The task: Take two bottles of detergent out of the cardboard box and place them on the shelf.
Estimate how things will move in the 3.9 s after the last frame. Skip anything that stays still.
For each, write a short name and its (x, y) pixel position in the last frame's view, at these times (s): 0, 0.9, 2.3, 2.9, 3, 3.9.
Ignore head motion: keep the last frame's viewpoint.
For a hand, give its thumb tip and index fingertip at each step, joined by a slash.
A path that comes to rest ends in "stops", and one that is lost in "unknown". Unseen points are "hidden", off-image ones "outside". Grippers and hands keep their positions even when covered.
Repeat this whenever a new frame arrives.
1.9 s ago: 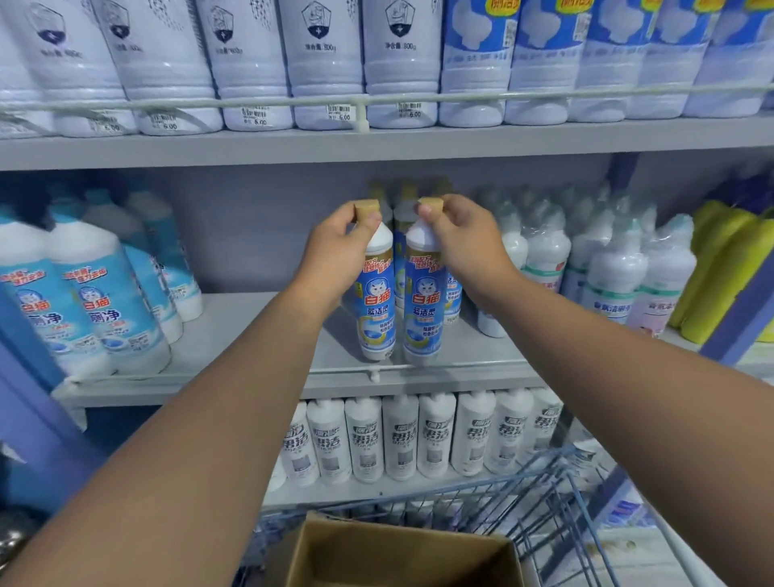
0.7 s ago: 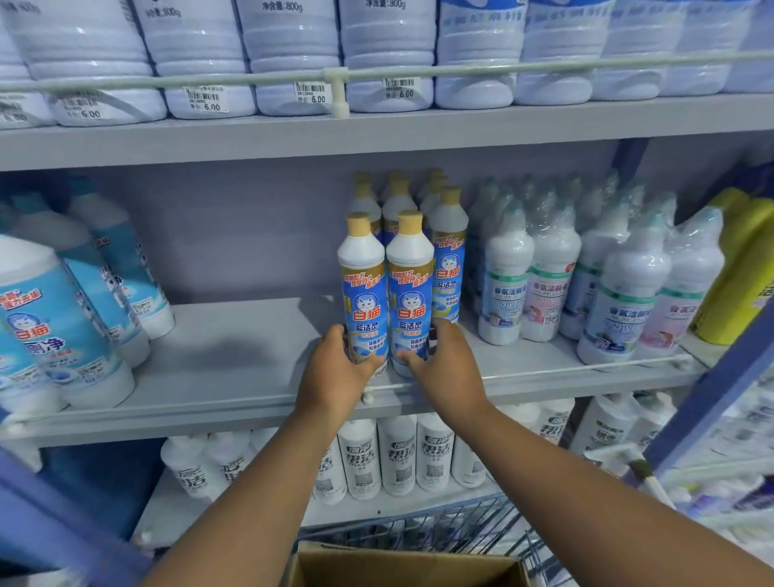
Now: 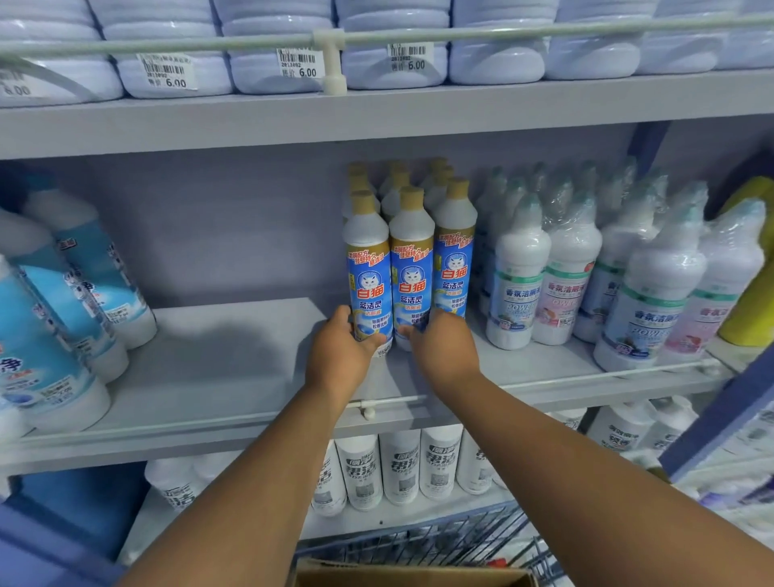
blue-label detergent bottle with yellow cap: (369, 275) (371, 261) (408, 357) stops
blue-label detergent bottle with yellow cap: (411, 269) (412, 257) (442, 341) stops
left hand: (387, 333)/(365, 320) (386, 319)/(365, 306) (440, 541)/(405, 472) outside/(429, 570) outside/(434, 577) outside
right hand: (407, 326)/(420, 322) (408, 315)/(422, 324) (467, 552)/(470, 468) outside/(482, 585) outside outside

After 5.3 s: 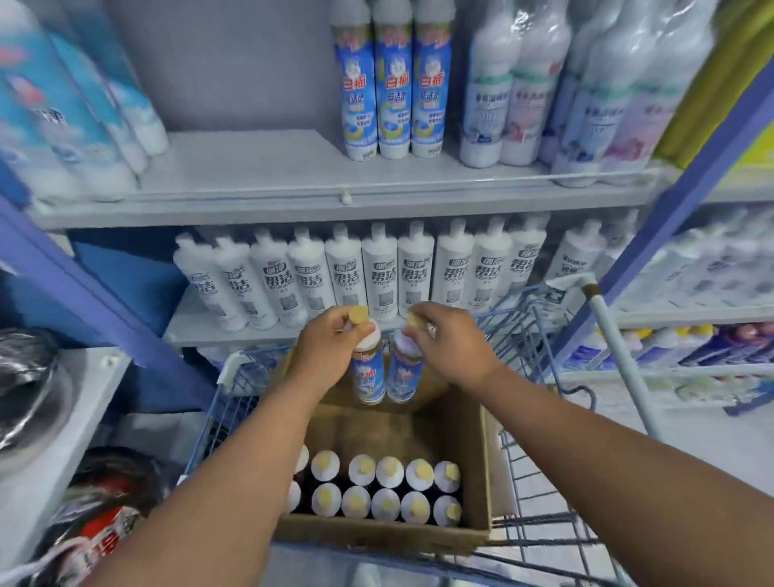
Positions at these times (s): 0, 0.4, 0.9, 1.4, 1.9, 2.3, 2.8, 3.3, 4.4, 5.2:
blue-label detergent bottle with yellow cap: (368, 361) (376, 291) (382, 180) (359, 84) (348, 94) (357, 98) (359, 108) (361, 103) (357, 114) (357, 114)
blue-label detergent bottle with yellow cap: (405, 363) (417, 302) (425, 208) (407, 105) (403, 112) (405, 119) (407, 125) (409, 120) (396, 109) (396, 109)
left hand: (370, 325)/(366, 317) (374, 227)/(369, 218) (378, 71)/(377, 67) outside outside (362, 13)/(351, 8) (373, 150)/(354, 126) (374, 146)/(353, 128) (370, 227)/(349, 192) (404, 374)/(398, 336)
right hand: (409, 328)/(411, 310) (419, 238)/(417, 222) (432, 88)/(429, 75) outside outside (378, 21)/outside (387, 143)/(400, 117) (390, 137)/(398, 116) (403, 224)/(421, 173) (420, 387)/(433, 343)

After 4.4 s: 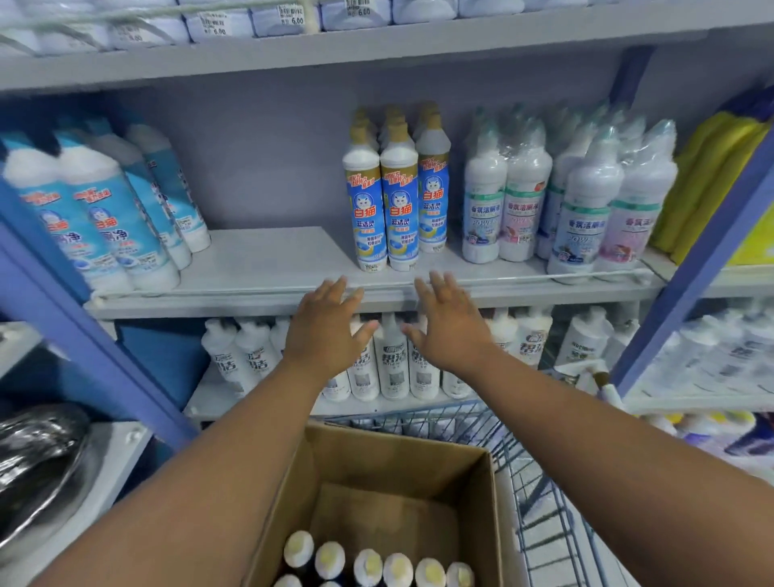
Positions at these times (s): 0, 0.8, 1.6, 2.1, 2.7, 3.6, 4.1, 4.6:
blue-label detergent bottle with yellow cap: (429, 574) (429, 574) (432, 573) (426, 555) (400, 501) (373, 325) (373, 207) (364, 200)
blue-label detergent bottle with yellow cap: (460, 576) (460, 576) (449, 570) (447, 567) (428, 508) (424, 326) (423, 201) (427, 188)
left hand: (374, 323)/(357, 290) (409, 466)/(404, 422) outside/(438, 558) (429, 558)/(419, 555) (408, 491)/(400, 481) (374, 256)/(369, 247) (369, 131)/(366, 124) (368, 129)/(363, 125)
right hand: (405, 321)/(421, 273) (425, 480)/(439, 431) (466, 586)/(458, 565) (463, 585)/(458, 569) (452, 500)/(448, 493) (421, 250)/(430, 249) (429, 118)/(434, 122) (439, 114)/(437, 122)

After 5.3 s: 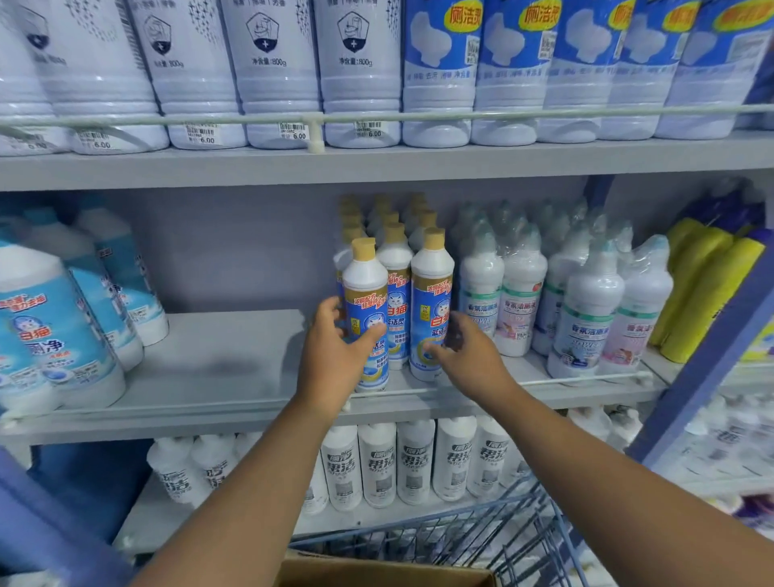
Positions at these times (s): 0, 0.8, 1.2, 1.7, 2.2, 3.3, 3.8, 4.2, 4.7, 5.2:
blue-label detergent bottle with yellow cap: (366, 315) (368, 314) (406, 315) (447, 312) (445, 327) stops
blue-label detergent bottle with yellow cap: (429, 307) (433, 293) (426, 276) stops
left hand: (383, 326)/(351, 303) (384, 365)/(359, 336) (413, 374)/(393, 353) (441, 377)/(426, 359) (398, 420)/(383, 379) outside/(300, 581) outside outside outside outside
right hand: (424, 346)/(436, 318) (418, 345)/(438, 322) (434, 357)/(435, 348) (436, 362)/(442, 339) (448, 385)/(458, 368) outside/(364, 572) outside outside outside outside

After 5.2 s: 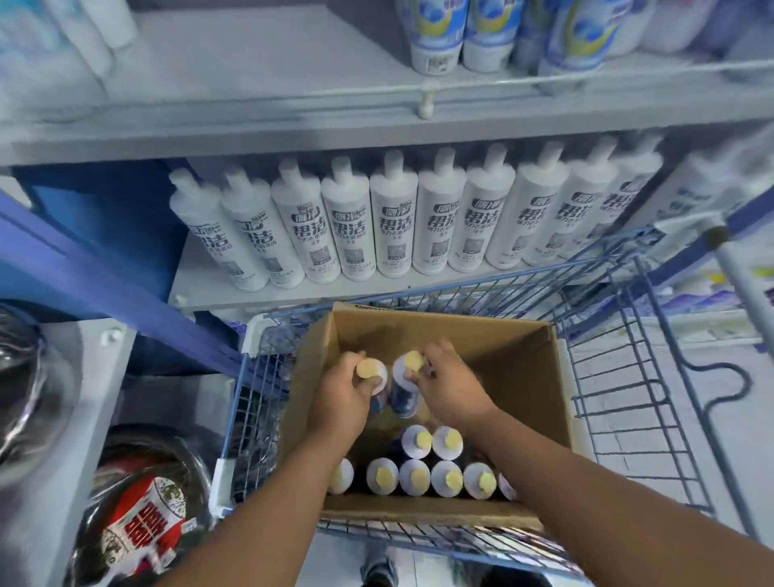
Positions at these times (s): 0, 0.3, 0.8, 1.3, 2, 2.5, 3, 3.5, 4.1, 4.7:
blue-label detergent bottle with yellow cap: (373, 381) (417, 346) (617, 212) outside outside outside outside outside outside outside
blue-label detergent bottle with yellow cap: (406, 382) (448, 343) (584, 240) outside outside outside outside outside outside outside
left hand: (374, 375)/(368, 356) (405, 310)/(396, 305) (499, 77)/(484, 77) outside outside outside (465, 35)/outside (468, 35)/outside (464, 34)/outside (461, 32)/outside
right hand: (411, 372)/(414, 365) (463, 314)/(457, 300) (577, 120)/(578, 119) outside outside outside (525, 11)/(542, 8) (490, 5)/outside (491, 6)/outside outside

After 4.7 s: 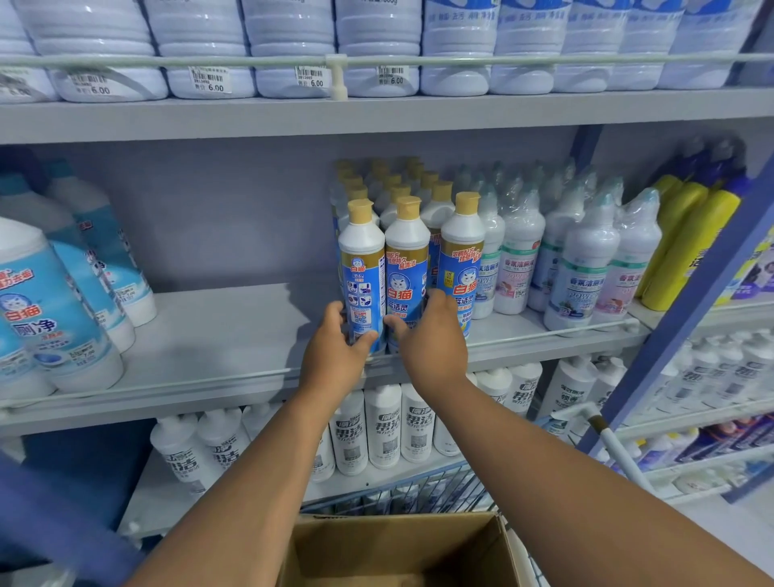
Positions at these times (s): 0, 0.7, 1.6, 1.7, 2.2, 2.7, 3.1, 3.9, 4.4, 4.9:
left hand: (375, 329)/(355, 307) (378, 331)/(355, 304) (381, 330)/(360, 305) (383, 330)/(360, 305) (386, 331)/(366, 307) (387, 331)/(363, 311) (390, 337)/(367, 313) (388, 334)/(367, 313) (372, 381)/(339, 345) (378, 541)/(349, 490)
right hand: (390, 315)/(420, 301) (451, 316)/(472, 284) (445, 318)/(457, 289) (445, 317)/(457, 289) (444, 318)/(457, 288) (445, 320)/(455, 296) (446, 322)/(455, 299) (447, 321)/(454, 297) (456, 362)/(474, 321) (450, 513)/(456, 449)

